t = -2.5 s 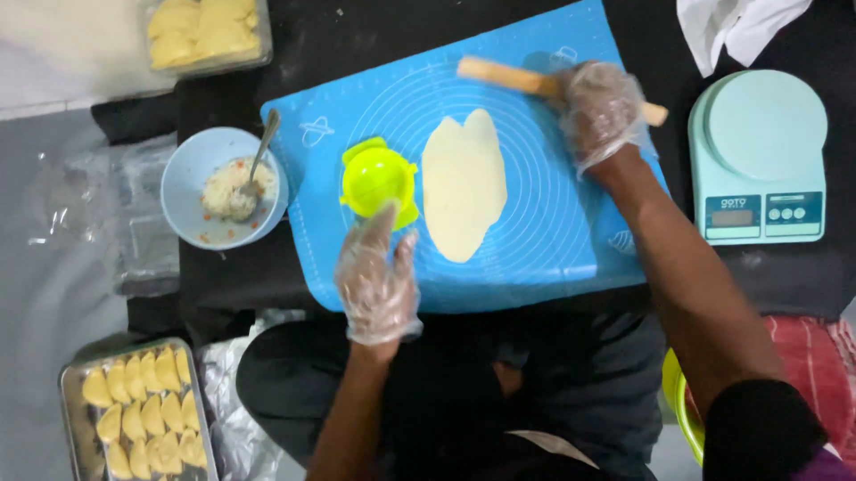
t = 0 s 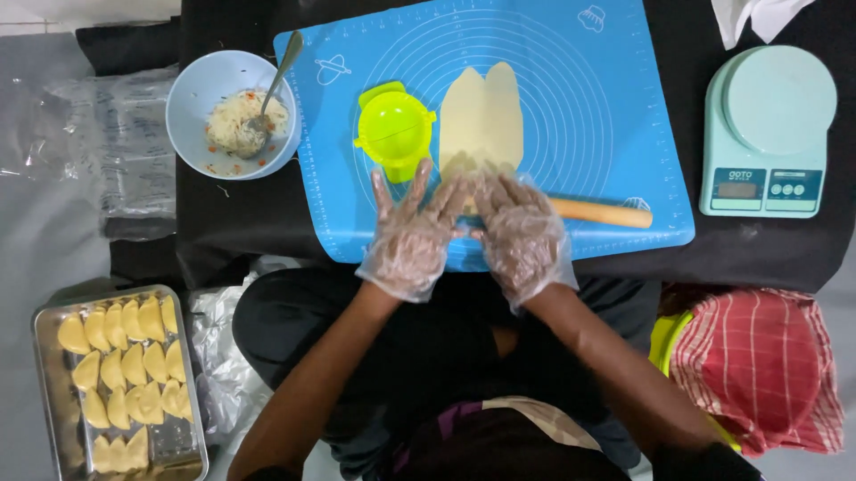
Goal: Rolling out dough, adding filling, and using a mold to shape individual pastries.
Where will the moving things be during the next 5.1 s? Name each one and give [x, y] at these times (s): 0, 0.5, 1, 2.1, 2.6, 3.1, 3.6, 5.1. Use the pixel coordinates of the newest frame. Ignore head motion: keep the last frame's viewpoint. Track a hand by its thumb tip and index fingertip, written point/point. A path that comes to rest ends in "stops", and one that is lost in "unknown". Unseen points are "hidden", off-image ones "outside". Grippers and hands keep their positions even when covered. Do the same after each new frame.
wooden rolling pin: [548, 207] [548, 232] [610, 171] [604, 155] stops
left hand: [434, 208]/[458, 173] [445, 260]/[454, 222] [432, 229]/[418, 182] [428, 208]/[420, 183] [431, 209]/[431, 183] [444, 223]/[443, 209] [464, 214]/[460, 189] [472, 186]/[467, 170]
right hand: [474, 238]/[477, 186] [495, 256]/[476, 226] [544, 191]/[546, 166] [471, 235]/[474, 209] [473, 219]/[479, 199] [482, 217]/[490, 200] [482, 202]/[490, 190] [474, 194]/[474, 179]

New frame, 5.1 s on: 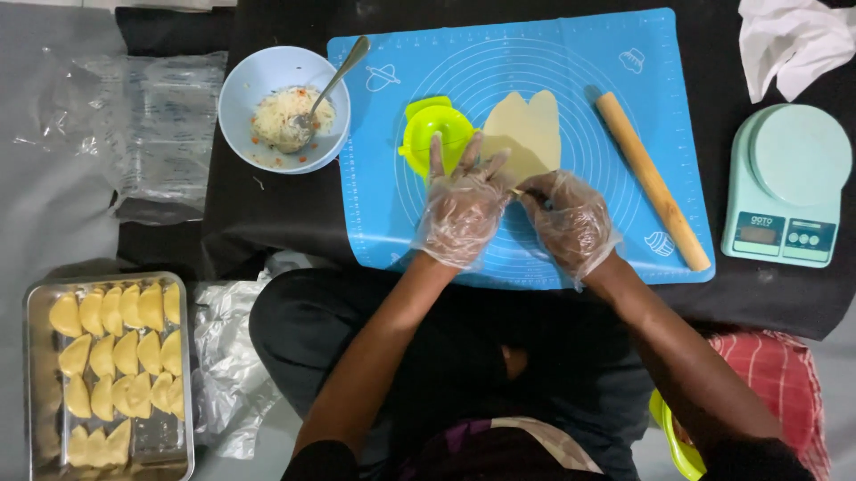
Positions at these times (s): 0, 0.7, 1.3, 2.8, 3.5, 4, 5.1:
rolled sheet of dough: [522, 140] [530, 133] [559, 109] [448, 140] [449, 138] [444, 141] [440, 133]
left hand: [519, 192]/[513, 176] [514, 160]/[519, 141] [509, 118]/[510, 92] [413, 121]/[409, 107] [414, 118]/[418, 109] [414, 122]/[415, 109] [412, 110]/[424, 106]
right hand: [521, 201]/[522, 186] [559, 149]/[563, 145] [633, 62]/[648, 63] [491, 98]/[495, 94] [479, 97]/[485, 92] [490, 113]/[483, 90] [449, 135]/[458, 99]

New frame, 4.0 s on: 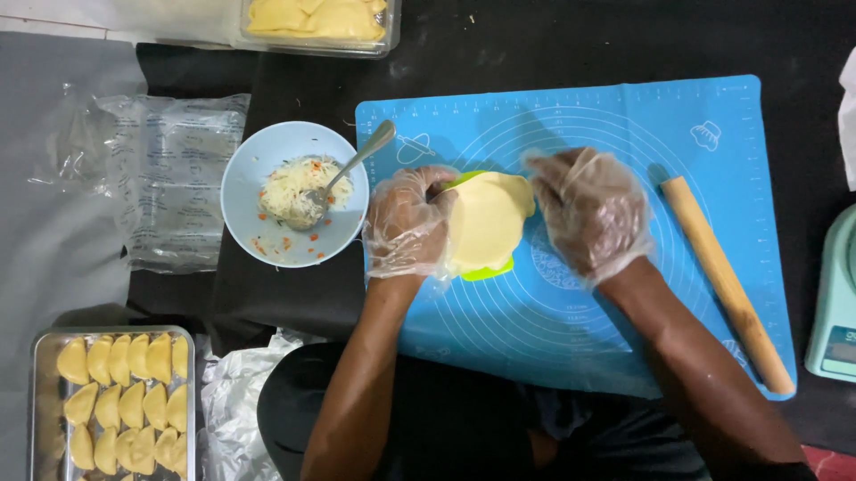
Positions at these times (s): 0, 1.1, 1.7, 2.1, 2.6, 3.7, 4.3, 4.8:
rolled sheet of dough: [484, 222] [475, 217] [466, 213] [454, 220] [461, 221] [458, 260] stops
light blue bowl of filling: [294, 194] [294, 194] [294, 194] [294, 194] [297, 187] [356, 184] [442, 194] [435, 187]
metal spoon: [349, 167] [349, 167] [349, 167] [349, 167] [349, 167] [432, 172] [529, 203] [493, 235]
left hand: [451, 195]/[453, 180] [452, 189]/[465, 187] [404, 199]/[318, 221] [220, 171]/[199, 177] [235, 192]/[228, 182] [283, 185]/[278, 163] [370, 185]/[369, 157] [362, 180]/[358, 154]
right hand: [538, 188]/[532, 162] [494, 231]/[505, 178] [502, 277]/[478, 211] [499, 290]/[477, 215] [514, 297]/[496, 239] [550, 214]/[544, 147] [582, 216]/[573, 219] [528, 284]/[531, 252]

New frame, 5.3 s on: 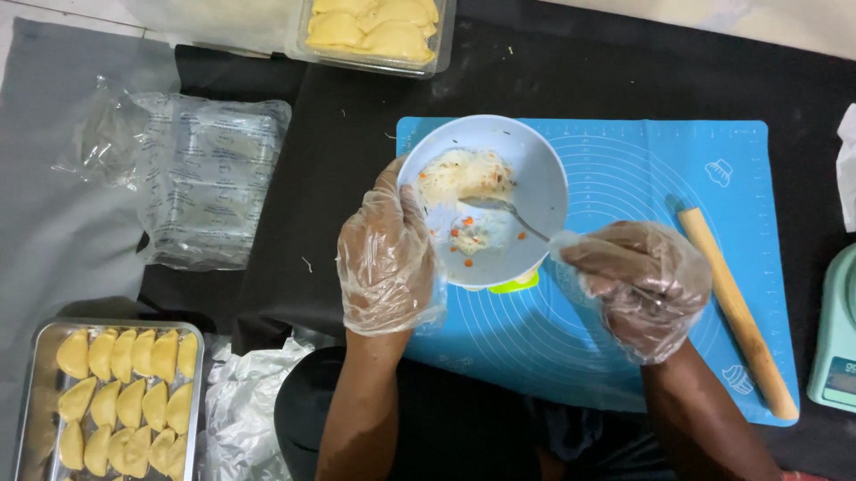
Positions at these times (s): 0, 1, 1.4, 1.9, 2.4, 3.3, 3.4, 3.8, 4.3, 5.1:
light blue bowl of filling: [481, 200] [475, 197] [456, 189] [446, 187] [437, 186] [341, 164] [342, 165] [340, 163] [348, 169] [348, 181]
metal spoon: [532, 230] [518, 258] [524, 245] [493, 247] [512, 226] [589, 231] [585, 230] [592, 239] [607, 227] [391, 152]
left hand: [408, 192]/[406, 166] [399, 189]/[392, 152] [387, 189]/[374, 149] [380, 194]/[365, 151] [370, 192]/[361, 158] [279, 193]/[270, 164] [282, 193]/[272, 163] [277, 190]/[270, 162] [286, 194]/[273, 173] [297, 182]/[266, 184]
right hand: [552, 279]/[564, 266] [579, 286]/[585, 275] [544, 257]/[544, 263] [514, 234]/[507, 246] [534, 213]/[541, 221] [632, 205]/[613, 221] [628, 204]/[609, 221] [637, 240]/[622, 237] [673, 219]/[652, 225] [558, 156]/[550, 144]

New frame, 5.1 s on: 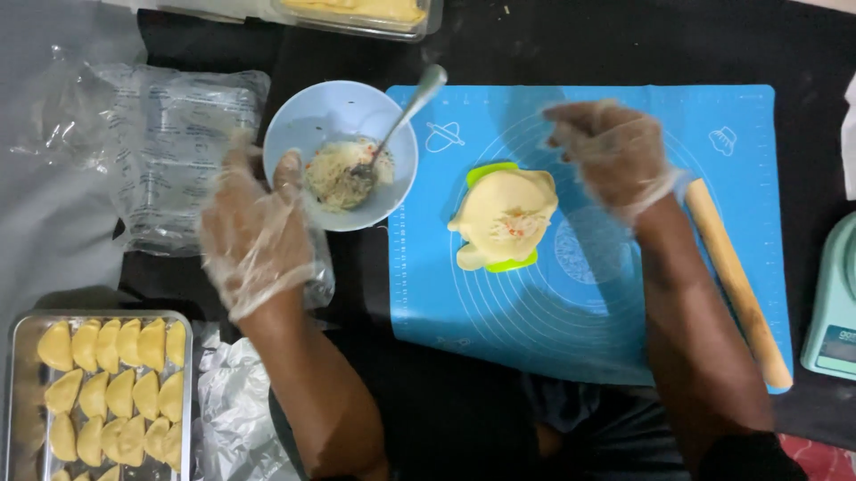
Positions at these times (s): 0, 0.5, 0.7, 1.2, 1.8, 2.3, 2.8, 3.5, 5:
rolled sheet of dough: [503, 216] [512, 215] [513, 216] [513, 218] [503, 234] [532, 210] hidden hidden [530, 436]
lime green pastry mold: [503, 218] [504, 219] [504, 221] [504, 219] [500, 227] [514, 221] [520, 177] [490, 251] [513, 419]
left hand: [286, 156]/[254, 160] [530, 215]/[481, 169] [532, 209]/[483, 155] [517, 232]/[469, 157] [483, 274]/[443, 175] [518, 205]/[499, 179] [524, 185]/[498, 178] [500, 269]/[464, 223] [544, 454]/[517, 410]
right hand: [558, 123]/[550, 111] [507, 160]/[504, 156] [508, 165]/[505, 162] [511, 161]/[503, 155] [541, 208]/[535, 192] [532, 257]/[530, 231] [515, 213]/[541, 192] [515, 297]/[529, 258] [526, 473]/[549, 431]

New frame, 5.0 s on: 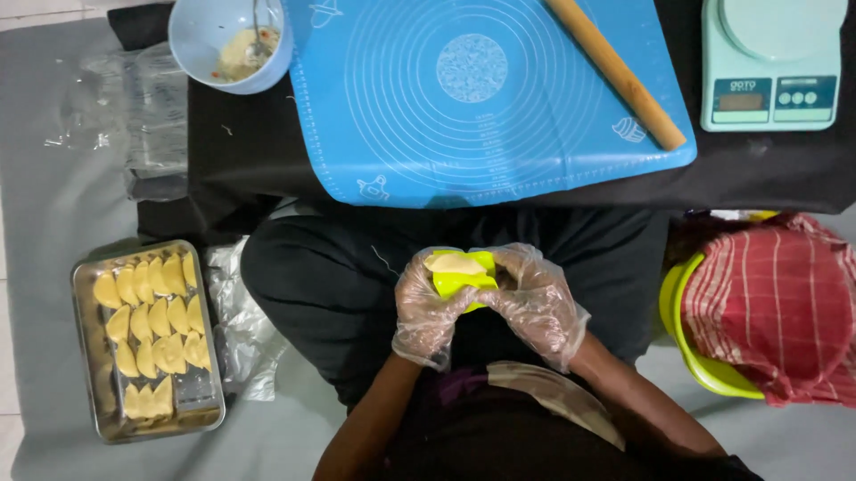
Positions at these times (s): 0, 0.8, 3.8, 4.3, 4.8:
rolled sheet of dough: [456, 263] [491, 220] [511, 194] [511, 201] [511, 210]
lime green pastry mold: [463, 277] [499, 236] [517, 199] [519, 209] [521, 221]
left hand: [488, 291]/[452, 256] [526, 238]/[496, 218] unknown
right hand: [462, 300]/[482, 263] [521, 200]/[519, 207] [549, 162]/[542, 173] unknown

